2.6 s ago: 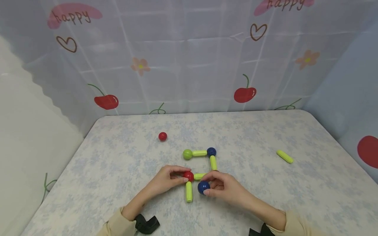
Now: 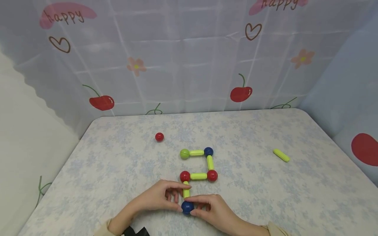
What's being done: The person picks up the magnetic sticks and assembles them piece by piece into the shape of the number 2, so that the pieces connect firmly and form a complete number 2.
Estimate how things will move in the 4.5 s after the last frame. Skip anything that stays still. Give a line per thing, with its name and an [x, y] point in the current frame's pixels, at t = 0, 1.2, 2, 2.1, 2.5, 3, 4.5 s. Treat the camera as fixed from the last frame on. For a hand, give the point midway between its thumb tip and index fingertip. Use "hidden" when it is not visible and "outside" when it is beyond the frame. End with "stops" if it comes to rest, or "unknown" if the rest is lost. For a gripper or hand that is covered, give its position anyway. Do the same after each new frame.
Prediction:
yellow-green magnetic stick: [281, 155] [281, 155] [276, 154] [269, 156] [230, 181] [207, 204] [202, 204]
left hand: [188, 198] [190, 199] [189, 198] [190, 199] [192, 202] [191, 200] [192, 205]
right hand: [188, 206] [269, 151] [279, 157] [272, 158] [233, 183] [210, 205] [204, 149]

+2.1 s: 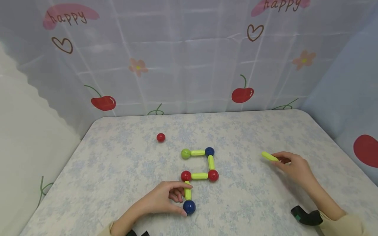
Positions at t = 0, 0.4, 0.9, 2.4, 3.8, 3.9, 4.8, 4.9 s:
yellow-green magnetic stick: [270, 157] [231, 182] [208, 205] [203, 205] stops
red magnetic ball: [161, 138] [161, 138] [161, 138] [161, 138] [159, 138] [160, 137] [194, 160] [199, 166]
right hand: [273, 159] [234, 184] [211, 206] [205, 150] [161, 136] [162, 136] [196, 159] [201, 165]

